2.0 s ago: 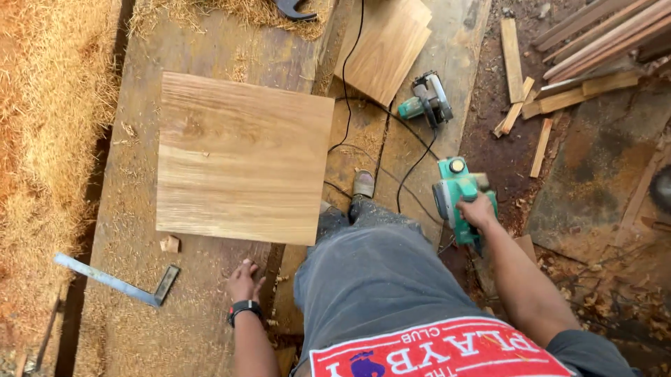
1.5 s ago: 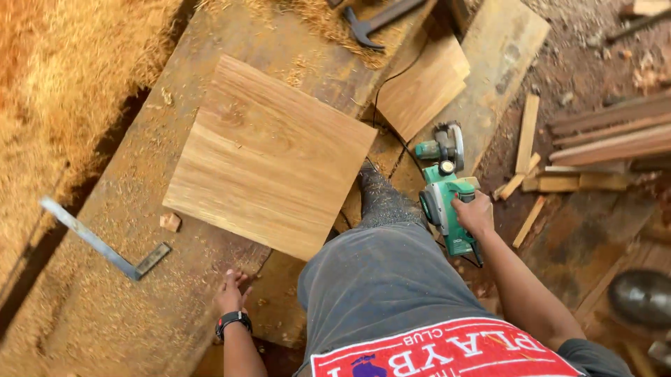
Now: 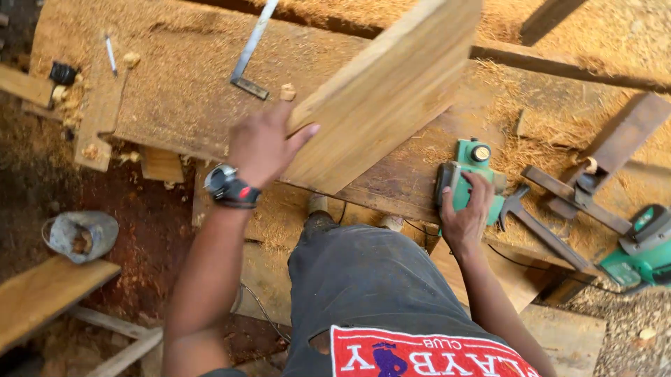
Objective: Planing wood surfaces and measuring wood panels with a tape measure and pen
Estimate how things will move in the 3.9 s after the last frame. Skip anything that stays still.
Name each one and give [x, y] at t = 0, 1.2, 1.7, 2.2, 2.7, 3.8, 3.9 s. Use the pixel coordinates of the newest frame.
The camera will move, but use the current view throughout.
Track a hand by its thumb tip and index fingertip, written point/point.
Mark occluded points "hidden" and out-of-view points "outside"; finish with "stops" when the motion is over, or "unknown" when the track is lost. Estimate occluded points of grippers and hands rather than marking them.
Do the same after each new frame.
light square wooden panel: [380, 96] [344, 155] [350, 170] [328, 153] [293, 129] stops
green electric planer: [470, 184] [450, 187] [450, 187] [450, 187] [450, 187] hidden hidden
left hand: [317, 128]/[292, 117] [289, 197]/[288, 212] [298, 214]/[298, 225] [278, 188]/[280, 202] [286, 198]/[291, 214] [204, 366]/[214, 356] [190, 344]/[201, 334]
right hand: [450, 188]/[466, 170] [375, 219]/[379, 234] [388, 226]/[401, 241] [389, 194]/[399, 206] [366, 136]/[376, 128] [271, 224]/[265, 227] [253, 198]/[238, 205]

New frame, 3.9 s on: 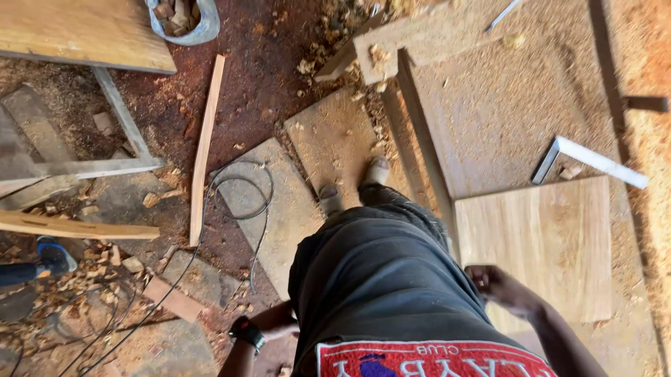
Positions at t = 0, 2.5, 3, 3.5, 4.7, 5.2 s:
golden square wooden panel with swirled grain: hidden [348, 33] [249, 20] outside outside outside
right hand: [479, 295]/[473, 295] [337, 43]/[343, 58] [253, 47]/[266, 66] outside [489, 25]/[473, 30] outside

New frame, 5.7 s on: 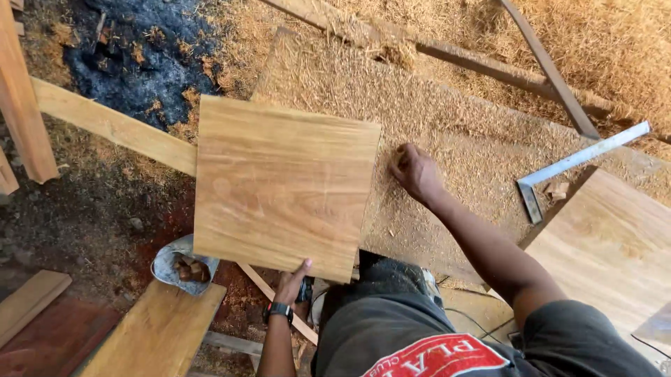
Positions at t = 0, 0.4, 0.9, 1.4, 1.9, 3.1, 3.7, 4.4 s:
golden square wooden panel with swirled grain: [285, 188] [275, 199] [284, 185] [265, 213] stops
black tape measure with green blade: [304, 289] [280, 303] [293, 282] [276, 277] [228, 288] [150, 245] [169, 229] [180, 229]
white pen: [375, 166] [375, 166] [405, 171] [278, 281] hidden hidden [355, 289] [309, 285]
left hand: [310, 261]/[306, 261] [281, 261]/[277, 278] [298, 248]/[296, 253] [287, 295]/[288, 255] [249, 282]/[264, 261] [176, 241]/[177, 239] [186, 225]/[187, 224] [195, 225]/[193, 225]
right hand: [387, 168]/[397, 158] [372, 144]/[380, 148] [396, 165]/[396, 167] [266, 279]/[268, 274] [238, 289]/[235, 275] [356, 266]/[363, 268] [355, 266]/[355, 268] [342, 297]/[329, 271]

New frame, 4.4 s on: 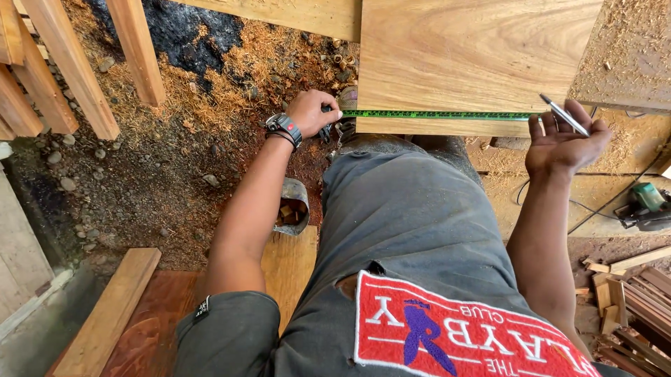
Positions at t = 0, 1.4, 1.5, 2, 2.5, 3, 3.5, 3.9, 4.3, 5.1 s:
black tape measure with green blade: [325, 124] [331, 122] [332, 122] [331, 123] [334, 123] [335, 121] [335, 120] [320, 19] outside outside
white pen: [564, 115] [562, 125] [563, 126] [561, 126] [557, 128] [558, 134] [555, 139] [571, 170] [552, 215] [562, 207]
left hand: [342, 114]/[339, 115] [354, 114]/[335, 114] [354, 114]/[336, 114] [355, 112]/[336, 118] [356, 112]/[332, 119] [354, 111]/[337, 104] [355, 110]/[336, 109] [367, 2]/[333, 16] outside outside
right hand: [600, 124]/[569, 102] [590, 133]/[563, 116] [590, 134]/[564, 116] [588, 134]/[562, 117] [584, 137]/[559, 119] [584, 144]/[561, 125] [583, 151]/[560, 131] [599, 185]/[577, 160] [575, 233]/[561, 208] [588, 222]/[570, 200]

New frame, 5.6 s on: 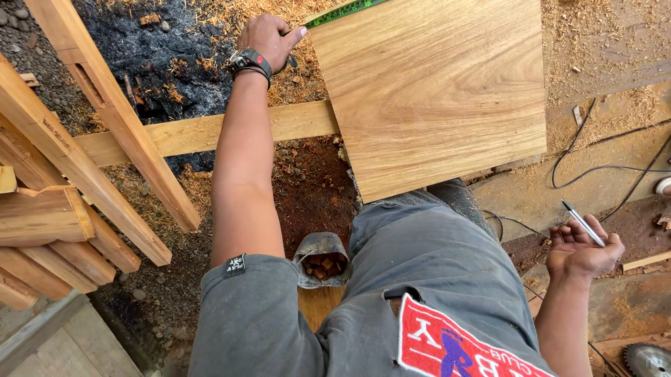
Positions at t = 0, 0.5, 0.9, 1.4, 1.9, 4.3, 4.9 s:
black tape measure with green blade: [285, 57] [285, 56] [286, 54] [285, 57] [286, 55] [281, 53] [308, 113]
white pen: [583, 224] [578, 225] [578, 226] [579, 226] [579, 225] [548, 236] [554, 220]
left hand: [306, 27]/[280, 48] [304, 27]/[279, 47] [304, 25]/[277, 44] [303, 28]/[284, 44] [304, 27]/[278, 42] [302, 22]/[284, 28] [342, 79]/[321, 104]
right hand: [613, 235]/[586, 216] [608, 237]/[583, 217] [606, 238]/[581, 218] [608, 239]/[582, 218] [608, 237]/[583, 216] [575, 242]/[550, 227] [586, 225]/[556, 212]

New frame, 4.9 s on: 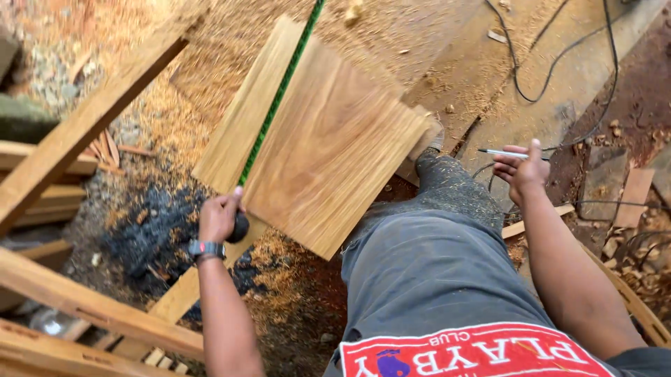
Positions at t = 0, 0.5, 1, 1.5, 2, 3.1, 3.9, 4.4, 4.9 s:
black tape measure with green blade: [237, 226] [358, 158] [465, 9] outside outside outside outside stops
white pen: [507, 154] [560, 121] [663, 129] outside outside outside stops
left hand: [241, 188]/[245, 211] [367, 117]/[365, 142] outside/[471, 1] outside outside outside outside stops
right hand: [536, 140]/[504, 146] [558, 113]/[556, 114] [661, 113]/[653, 121] outside outside outside outside stops

